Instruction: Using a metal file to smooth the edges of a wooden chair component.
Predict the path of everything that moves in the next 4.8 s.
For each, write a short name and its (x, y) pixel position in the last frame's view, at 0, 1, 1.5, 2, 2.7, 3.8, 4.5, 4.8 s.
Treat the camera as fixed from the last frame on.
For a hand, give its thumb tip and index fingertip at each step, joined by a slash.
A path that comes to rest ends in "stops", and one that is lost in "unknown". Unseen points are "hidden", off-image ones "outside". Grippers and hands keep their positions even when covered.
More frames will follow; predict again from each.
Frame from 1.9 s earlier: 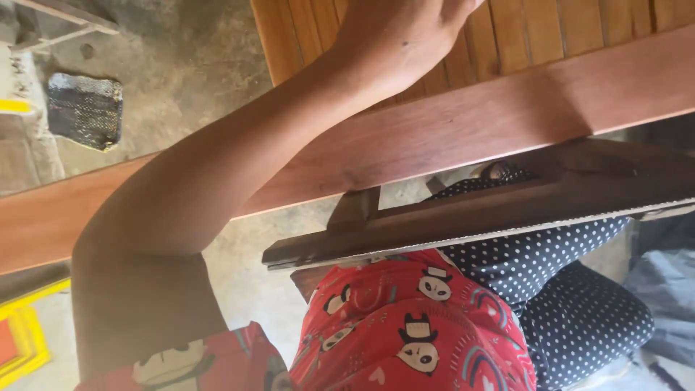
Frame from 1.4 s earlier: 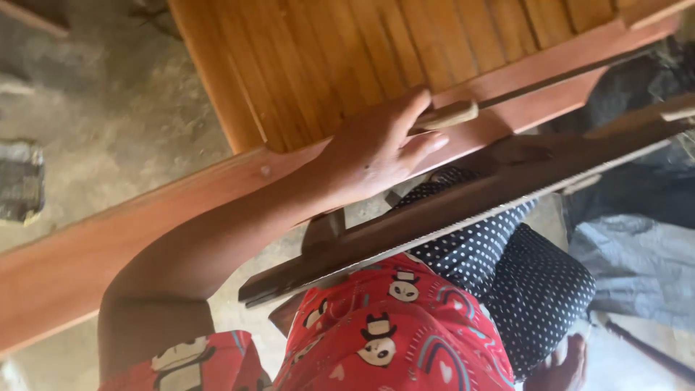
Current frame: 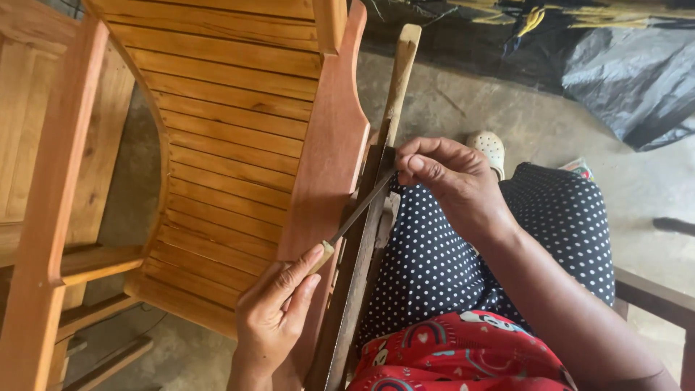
metal file with wooden handle: (345, 227) (352, 241) (352, 240) (353, 239) (352, 240) (349, 256) (371, 225) (343, 260)
left hand: (315, 275)/(314, 247) (311, 281)/(309, 253) (314, 279)/(312, 252) (314, 273)/(313, 245) (313, 276)/(316, 249) (310, 304)/(321, 277) (325, 283)/(346, 244) (300, 310)/(318, 273)
right hand: (419, 160)/(406, 152) (420, 198)/(416, 192) (419, 196)/(417, 191) (423, 193)/(421, 190) (423, 194)/(420, 190) (405, 198)/(406, 187) (418, 161)/(458, 110) (395, 195)/(433, 131)

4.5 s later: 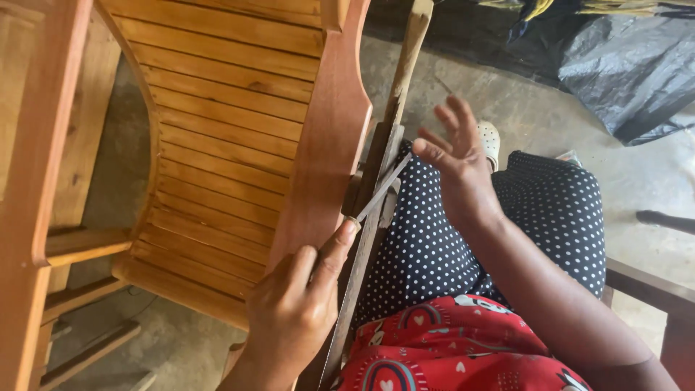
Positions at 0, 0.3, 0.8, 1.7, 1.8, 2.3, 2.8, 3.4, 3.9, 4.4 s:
metal file with wooden handle: (369, 206) (341, 240) (353, 220) (368, 207) (366, 209) (357, 211) (354, 209) (350, 220) (361, 206) (348, 223)
left hand: (323, 263)/(345, 224) (299, 289)/(319, 251) (311, 276)/(325, 243) (315, 261)/(339, 227) (315, 263)/(340, 229) (319, 259)/(328, 226) (310, 256)/(318, 225) (317, 265)/(322, 239) (312, 260)/(330, 228) (313, 278)/(326, 246)
right hand: (415, 143)/(454, 96) (393, 176)/(429, 116) (398, 166)/(431, 111) (415, 158)/(451, 106) (414, 162)/(452, 110) (420, 153)/(441, 113) (414, 162)/(413, 166) (408, 166)/(408, 166) (414, 164)/(418, 166) (399, 167)/(412, 148)

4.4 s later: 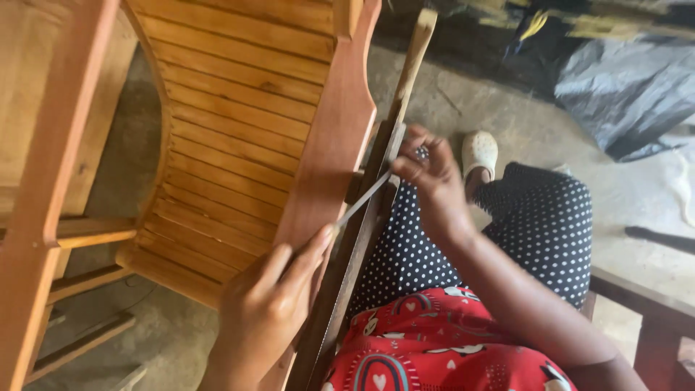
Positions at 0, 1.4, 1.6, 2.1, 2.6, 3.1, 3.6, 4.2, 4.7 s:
metal file with wooden handle: (351, 211) (370, 220) (372, 219) (370, 226) (370, 219) (370, 198) (370, 194) (368, 196) (362, 202)
left hand: (316, 259)/(331, 227) (334, 284)/(331, 244) (335, 287)/(332, 248) (337, 289)/(333, 259) (337, 277)/(340, 243) (335, 251)/(340, 224) (337, 245)/(338, 217) (333, 246)/(334, 217) (328, 247)/(332, 216)
right hand: (400, 163)/(411, 147) (406, 175)/(412, 134) (408, 173)/(413, 133) (416, 176)/(421, 134) (417, 167)/(425, 127) (422, 143)/(432, 109) (428, 142)/(432, 111) (428, 145)/(434, 112) (423, 149)/(427, 117)

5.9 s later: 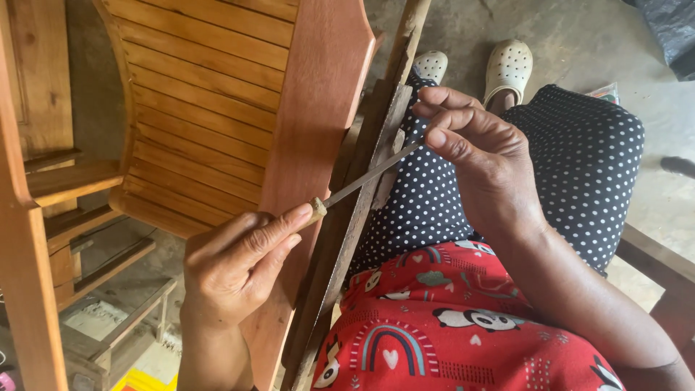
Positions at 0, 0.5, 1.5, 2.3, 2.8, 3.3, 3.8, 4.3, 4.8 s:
metal file with wooden handle: (352, 187) (349, 184) (341, 206) (359, 211) (351, 227) (358, 202) (359, 184) (374, 167) (365, 175)
left hand: (294, 230)/(297, 206) (292, 224)/(298, 203) (296, 285)/(293, 243) (321, 297)/(311, 258) (312, 309)/(304, 266) (323, 287)/(315, 244) (324, 269)/(316, 228) (331, 255)/(330, 216) (322, 258)/(322, 223)
right hand: (435, 136)/(432, 134) (433, 137)/(433, 134) (409, 129)/(413, 132) (404, 133)/(436, 56) (396, 139)/(423, 62) (405, 119)/(438, 39) (410, 106)/(443, 24) (424, 94)/(468, 13) (416, 96)/(460, 13)

